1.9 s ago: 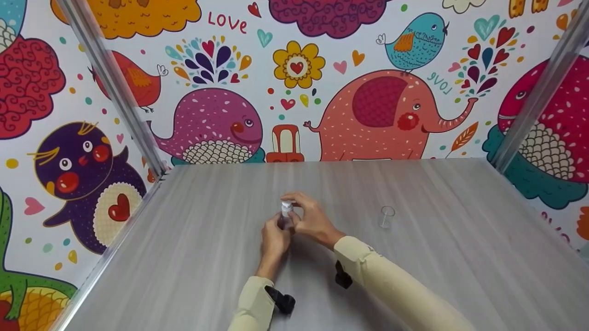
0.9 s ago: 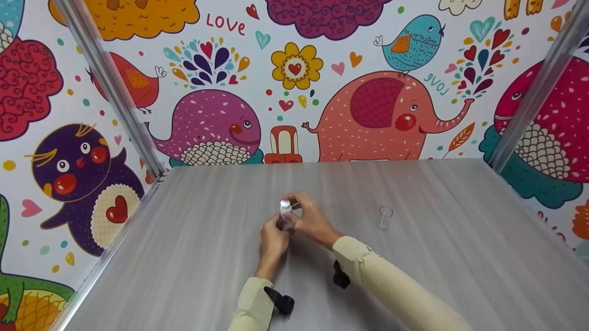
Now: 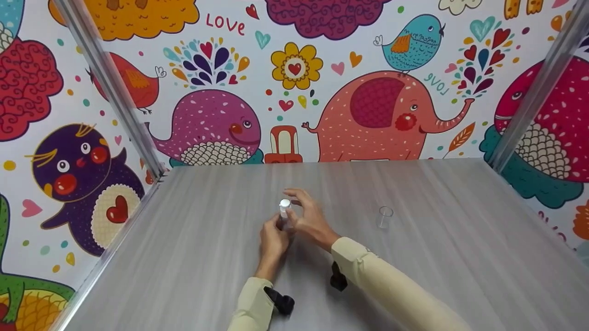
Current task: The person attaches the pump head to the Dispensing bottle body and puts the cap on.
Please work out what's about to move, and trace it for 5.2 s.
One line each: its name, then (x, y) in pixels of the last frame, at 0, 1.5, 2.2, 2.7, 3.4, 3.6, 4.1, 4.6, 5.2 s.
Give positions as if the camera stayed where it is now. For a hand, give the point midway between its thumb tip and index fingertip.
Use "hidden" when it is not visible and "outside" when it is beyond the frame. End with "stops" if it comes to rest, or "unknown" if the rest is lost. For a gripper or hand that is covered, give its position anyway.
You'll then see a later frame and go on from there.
right hand: (284, 206) (281, 212) (282, 212) (282, 213) (287, 214) (293, 212) (306, 213) (317, 216) (333, 218)

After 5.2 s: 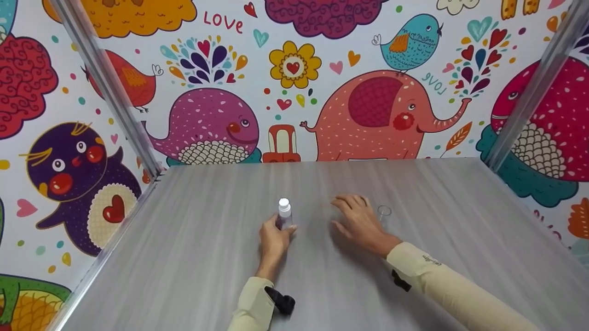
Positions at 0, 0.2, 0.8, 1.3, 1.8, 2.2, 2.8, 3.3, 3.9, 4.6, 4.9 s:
right hand: (332, 217) (338, 217) (356, 217) (367, 216) (376, 214) (380, 214) (381, 218) (380, 220) (378, 218) (381, 213) (379, 211)

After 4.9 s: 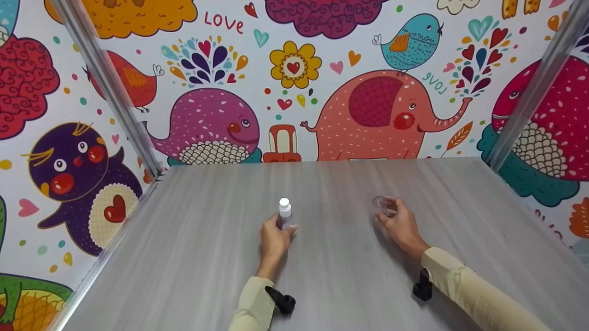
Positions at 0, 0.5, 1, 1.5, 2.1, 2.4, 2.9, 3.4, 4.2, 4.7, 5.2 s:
clear plastic cap: (381, 205) (374, 201) (367, 199) (361, 197) (354, 198) (350, 197) (342, 199) (336, 198) (325, 197) (316, 196) (307, 195)
right hand: (379, 211) (372, 208) (364, 206) (358, 204) (354, 206) (349, 207) (340, 207) (334, 205) (323, 203) (314, 201) (307, 197)

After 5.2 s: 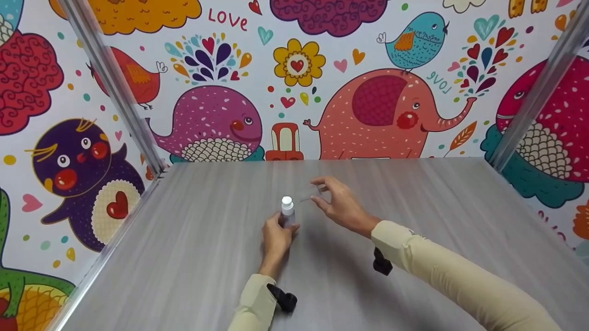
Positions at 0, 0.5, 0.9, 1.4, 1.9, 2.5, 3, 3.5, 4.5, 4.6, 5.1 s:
clear plastic cap: (309, 193) (296, 190) (296, 189) (293, 191) (289, 195) (288, 202) stops
right hand: (310, 196) (298, 192) (297, 191) (292, 194) (284, 199) (283, 205) (283, 208) (283, 207) (283, 209) (282, 209) (286, 202)

